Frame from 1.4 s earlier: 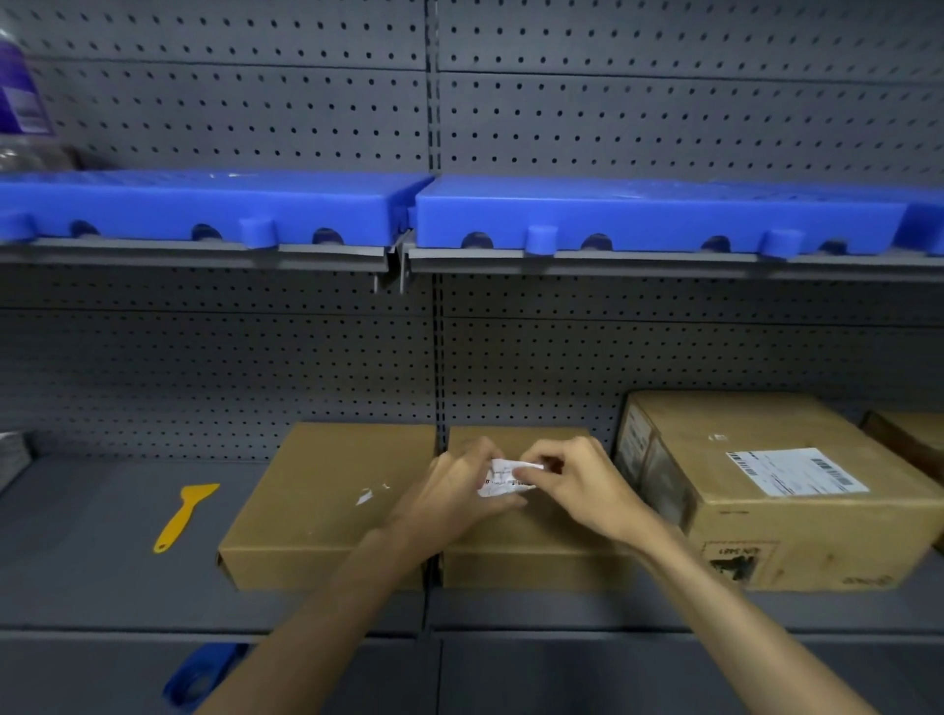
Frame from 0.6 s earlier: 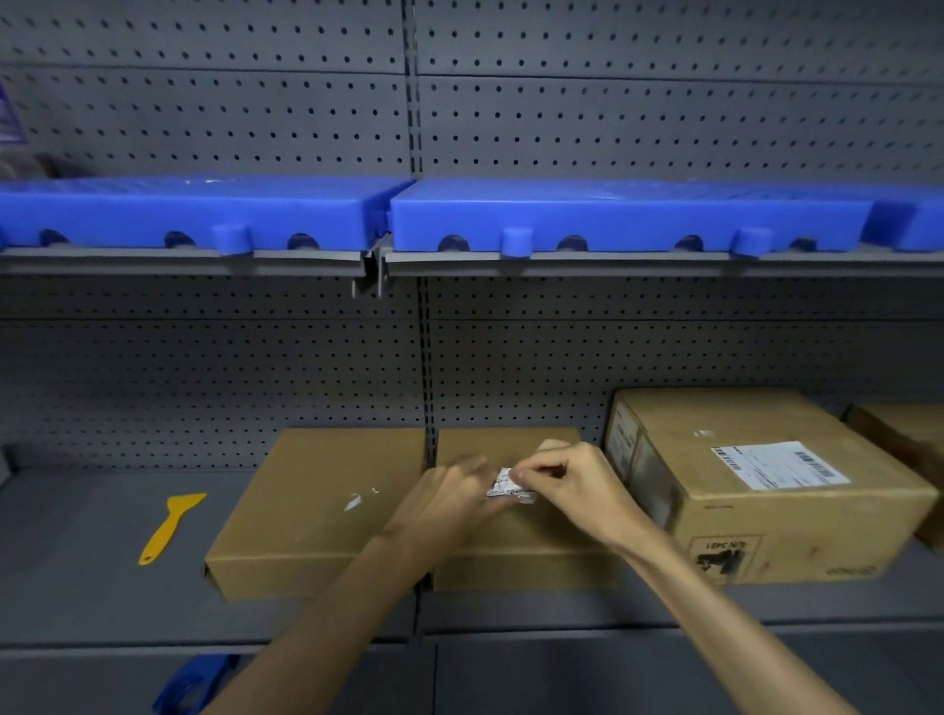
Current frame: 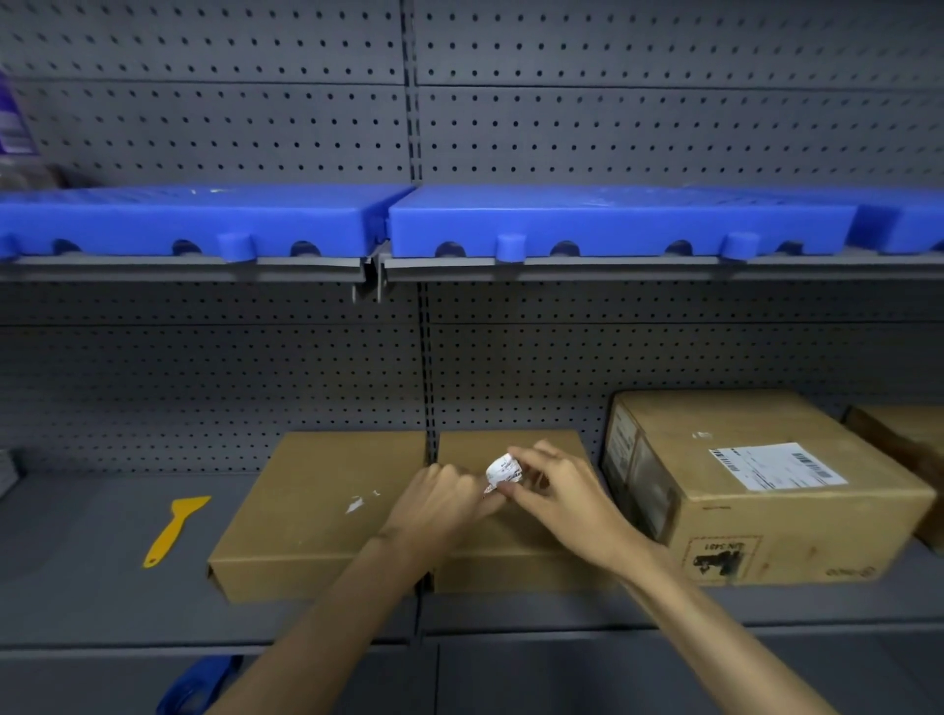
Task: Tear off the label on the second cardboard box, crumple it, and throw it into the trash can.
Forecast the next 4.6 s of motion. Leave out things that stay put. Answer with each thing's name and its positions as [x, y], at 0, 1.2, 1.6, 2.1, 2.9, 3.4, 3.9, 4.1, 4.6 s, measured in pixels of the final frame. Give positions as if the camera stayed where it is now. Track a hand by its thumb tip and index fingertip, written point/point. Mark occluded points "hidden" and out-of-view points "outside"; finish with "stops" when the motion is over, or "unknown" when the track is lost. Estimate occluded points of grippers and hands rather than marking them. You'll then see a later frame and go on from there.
white shipping label: [503, 472] [496, 491] [508, 475] [505, 483] [556, 456] [856, 432] outside outside outside
left hand: [503, 481]/[473, 487] [513, 490]/[483, 485] [525, 485]/[507, 443] [517, 491]/[515, 458] [571, 444]/[553, 471] [873, 427]/[854, 400] outside outside outside
right hand: [501, 479]/[504, 438] [512, 482]/[507, 463] [521, 472]/[511, 474] [516, 476]/[508, 472] [641, 451]/[651, 474] outside outside outside outside

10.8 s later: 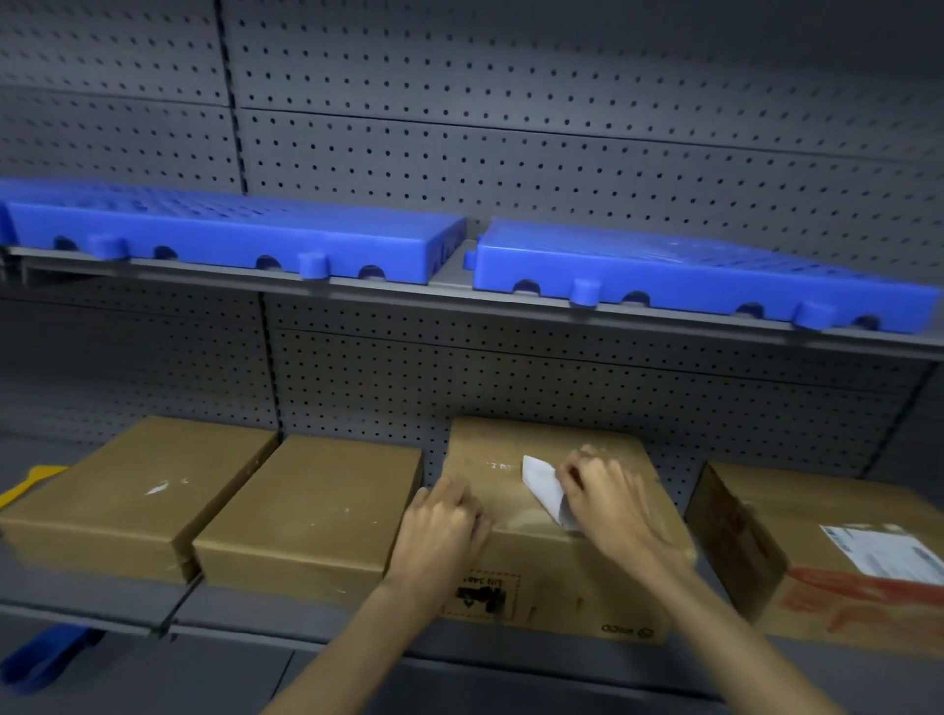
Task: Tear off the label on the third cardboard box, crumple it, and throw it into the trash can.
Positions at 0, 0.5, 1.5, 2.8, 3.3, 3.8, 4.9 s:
white barcode shipping label: [549, 489] [528, 489] [581, 499] [592, 467] [545, 497] [527, 494] [522, 490]
left hand: [488, 518]/[475, 526] [492, 524]/[477, 532] [489, 519]/[476, 526] [513, 511]/[492, 493] [567, 516]/[540, 433] [509, 484]/[508, 497] [522, 486]/[494, 520]
right hand: [569, 462]/[569, 477] [529, 503]/[541, 523] [598, 471]/[598, 486] [634, 465]/[625, 466] [580, 484]/[573, 507] [570, 469]/[560, 477] [544, 504]/[532, 474]

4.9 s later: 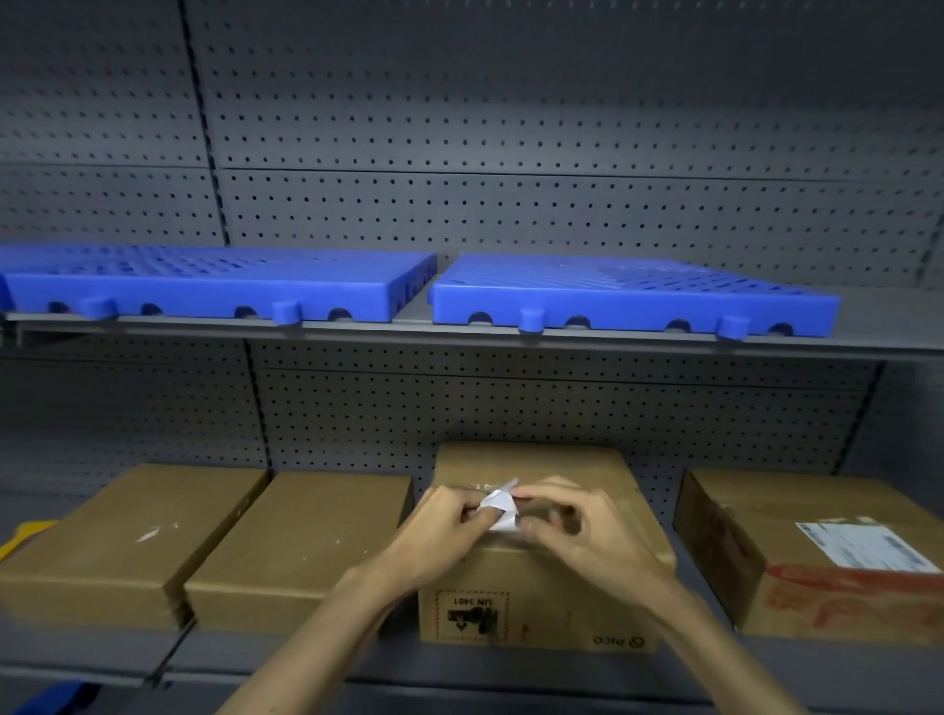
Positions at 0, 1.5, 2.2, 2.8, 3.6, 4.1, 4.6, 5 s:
white barcode shipping label: [501, 507] [526, 511] [557, 499] [539, 508] [518, 507] [532, 504] [571, 495] [529, 516]
left hand: [499, 503]/[475, 538] [528, 519]/[518, 481] [518, 514]/[511, 449] [545, 535]/[519, 504] [513, 504]/[489, 522] [534, 506]/[515, 517] [517, 541]/[510, 480] [543, 528]/[535, 527]
right hand: [519, 518]/[506, 490] [522, 504]/[525, 512] [558, 492]/[560, 500] [543, 500]/[543, 513] [515, 538]/[521, 486] [533, 512]/[546, 517] [577, 502]/[592, 519] [541, 527]/[540, 527]

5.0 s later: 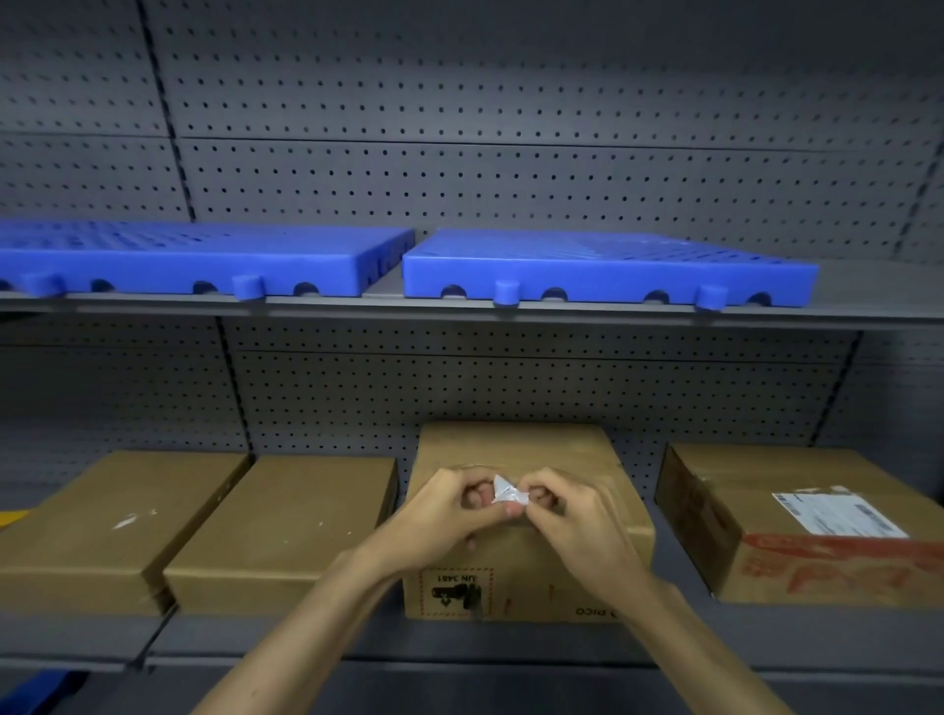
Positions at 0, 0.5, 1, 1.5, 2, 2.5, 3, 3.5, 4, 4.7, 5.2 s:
white barcode shipping label: [509, 492] [478, 472] [445, 504] [443, 505] [435, 497] [437, 502] [448, 516] [461, 483] [737, 464] outside outside
left hand: [523, 504]/[516, 503] [476, 470]/[470, 484] [448, 507]/[443, 507] [446, 502]/[450, 503] [438, 490]/[434, 466] [446, 497]/[450, 494] [456, 511]/[445, 499] [460, 478]/[464, 494] [747, 471]/[718, 415] outside outside
right hand: [522, 503]/[520, 503] [535, 467]/[520, 451] [510, 493]/[512, 506] [512, 486]/[511, 493] [529, 485]/[529, 497] [523, 491]/[523, 504] [563, 496]/[566, 504] [594, 486]/[592, 499] [886, 505]/[874, 510] outside outside

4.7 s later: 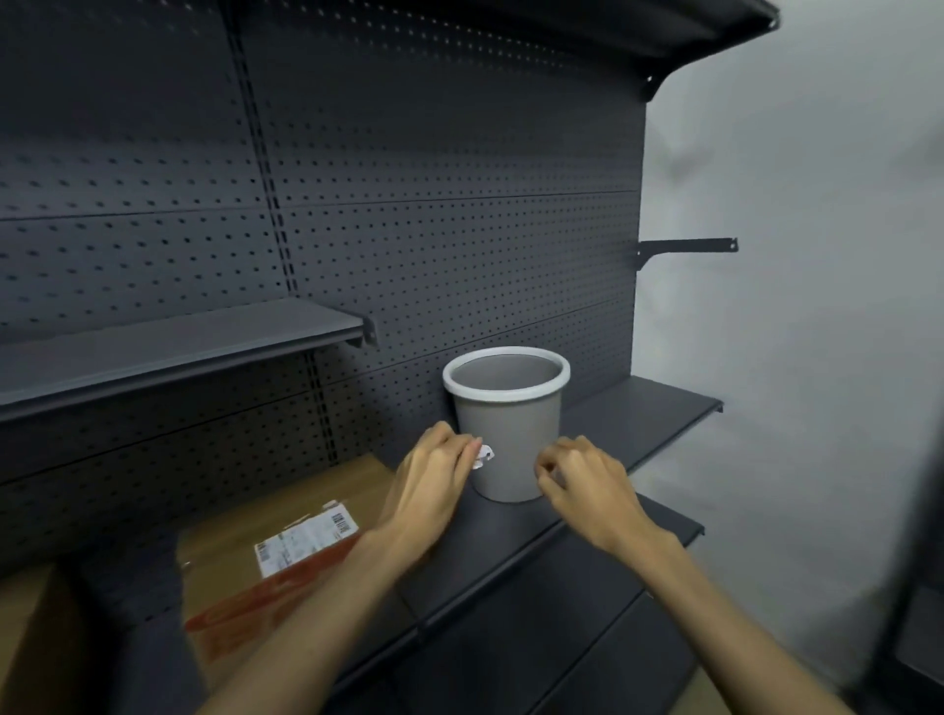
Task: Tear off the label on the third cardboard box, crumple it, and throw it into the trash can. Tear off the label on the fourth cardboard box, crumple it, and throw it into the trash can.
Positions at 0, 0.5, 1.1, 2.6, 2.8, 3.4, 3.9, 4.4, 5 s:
white barcode shipping label: [482, 456] [524, 361] [520, 346] [527, 363] [525, 366] hidden hidden hidden hidden
left hand: [474, 442]/[473, 454] [520, 360]/[513, 351] [511, 350]/[517, 346] [510, 362]/[519, 363] [518, 365]/[519, 365] [516, 344]/[508, 351] [394, 412]/[381, 428] [246, 533]/[235, 547] [246, 562]/[240, 566]
right hand: [544, 464]/[543, 473] [597, 390]/[597, 398] [561, 345]/[558, 351] [589, 348]/[584, 357] [589, 349]/[584, 357] [560, 348]/[557, 357] [438, 411]/[445, 417] [306, 503]/[316, 507] [270, 559]/[290, 554]

